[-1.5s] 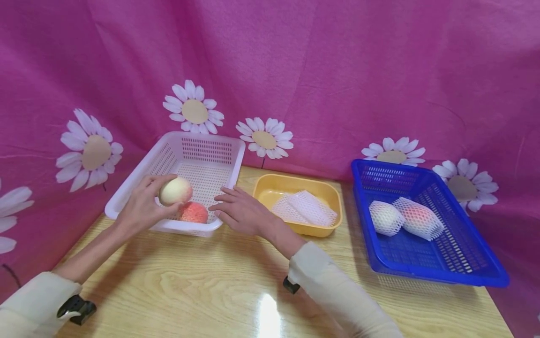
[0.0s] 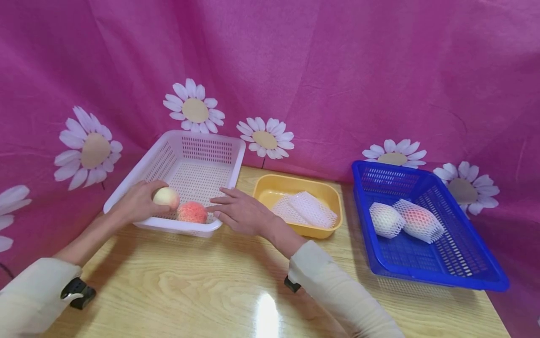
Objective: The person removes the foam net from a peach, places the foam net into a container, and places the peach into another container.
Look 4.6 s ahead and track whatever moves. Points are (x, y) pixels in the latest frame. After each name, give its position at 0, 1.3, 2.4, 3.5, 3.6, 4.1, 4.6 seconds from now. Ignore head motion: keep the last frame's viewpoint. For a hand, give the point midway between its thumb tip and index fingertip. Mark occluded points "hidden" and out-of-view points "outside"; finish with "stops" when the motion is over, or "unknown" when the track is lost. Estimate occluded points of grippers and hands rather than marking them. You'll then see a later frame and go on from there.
pale yellow and pink peach: (165, 199) (166, 206) (162, 207) (160, 211) stops
left hand: (179, 199) (177, 203) (179, 200) (179, 187) (180, 185) (192, 179) (212, 177)

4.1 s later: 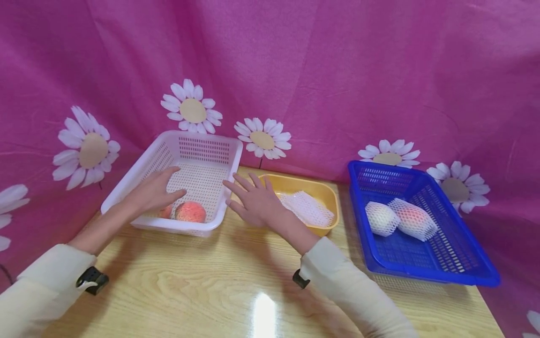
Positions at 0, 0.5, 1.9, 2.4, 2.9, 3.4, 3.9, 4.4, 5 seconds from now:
left hand: (190, 179) (211, 177) (257, 178) (269, 182) (283, 186) (297, 194) (308, 199) (320, 204) (333, 213)
right hand: (231, 191) (251, 184) (282, 180) (297, 179) unknown

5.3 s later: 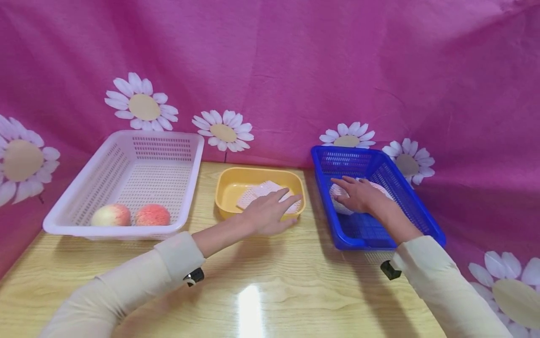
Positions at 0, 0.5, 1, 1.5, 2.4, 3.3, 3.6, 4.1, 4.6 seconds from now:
left hand: (301, 205) (315, 209) (333, 213) (348, 227) (354, 234) stops
right hand: (334, 187) (341, 193) (343, 196) (345, 196) (345, 198) (342, 197) (342, 198) (340, 199) (344, 203)

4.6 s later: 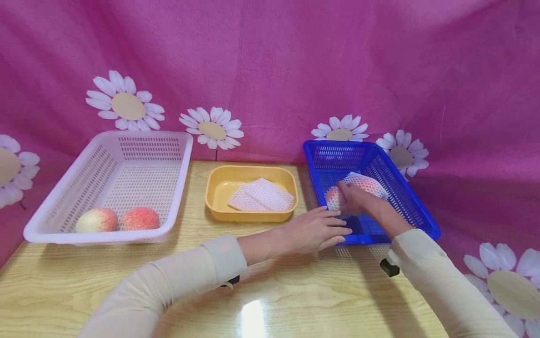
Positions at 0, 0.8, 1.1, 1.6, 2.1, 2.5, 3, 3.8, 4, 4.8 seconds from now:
peach in white foam net: (337, 199) (338, 198) (339, 195) (341, 186) (341, 178) (335, 177) (323, 176) (304, 178) (298, 180) (284, 199)
right hand: (337, 199) (338, 199) (339, 197) (342, 186) (342, 179) (336, 177) (325, 175) (303, 180) (298, 182) (285, 199)

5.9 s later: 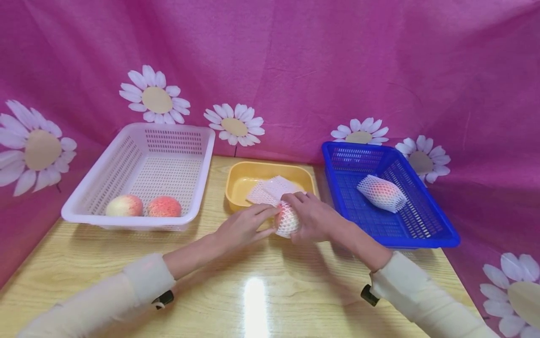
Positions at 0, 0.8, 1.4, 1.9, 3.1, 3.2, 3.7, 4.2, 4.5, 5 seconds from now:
peach in white foam net: (288, 219) (280, 230) (277, 235) (275, 234) (277, 227) stops
left hand: (280, 218) (274, 225) (271, 229) (270, 230) (265, 228) (264, 228) (257, 227) (249, 228) (243, 229) (237, 231)
right hand: (290, 216) (283, 227) (279, 232) (277, 229) (283, 224) (283, 224) (292, 221) (298, 225) (301, 226) (306, 230)

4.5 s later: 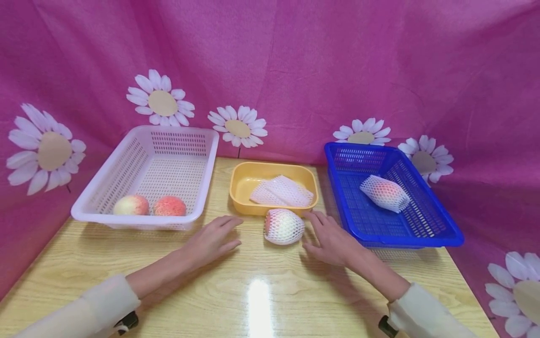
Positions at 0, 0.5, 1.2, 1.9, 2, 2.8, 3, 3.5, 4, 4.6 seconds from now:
left hand: (246, 228) (240, 230) (231, 231) (227, 233) (229, 232) (247, 225) (252, 223) (261, 223) (268, 223) (268, 223)
right hand: (304, 226) (309, 230) (318, 235) (319, 238) (317, 236) (301, 231) (296, 230) (290, 227) (285, 225) (278, 226)

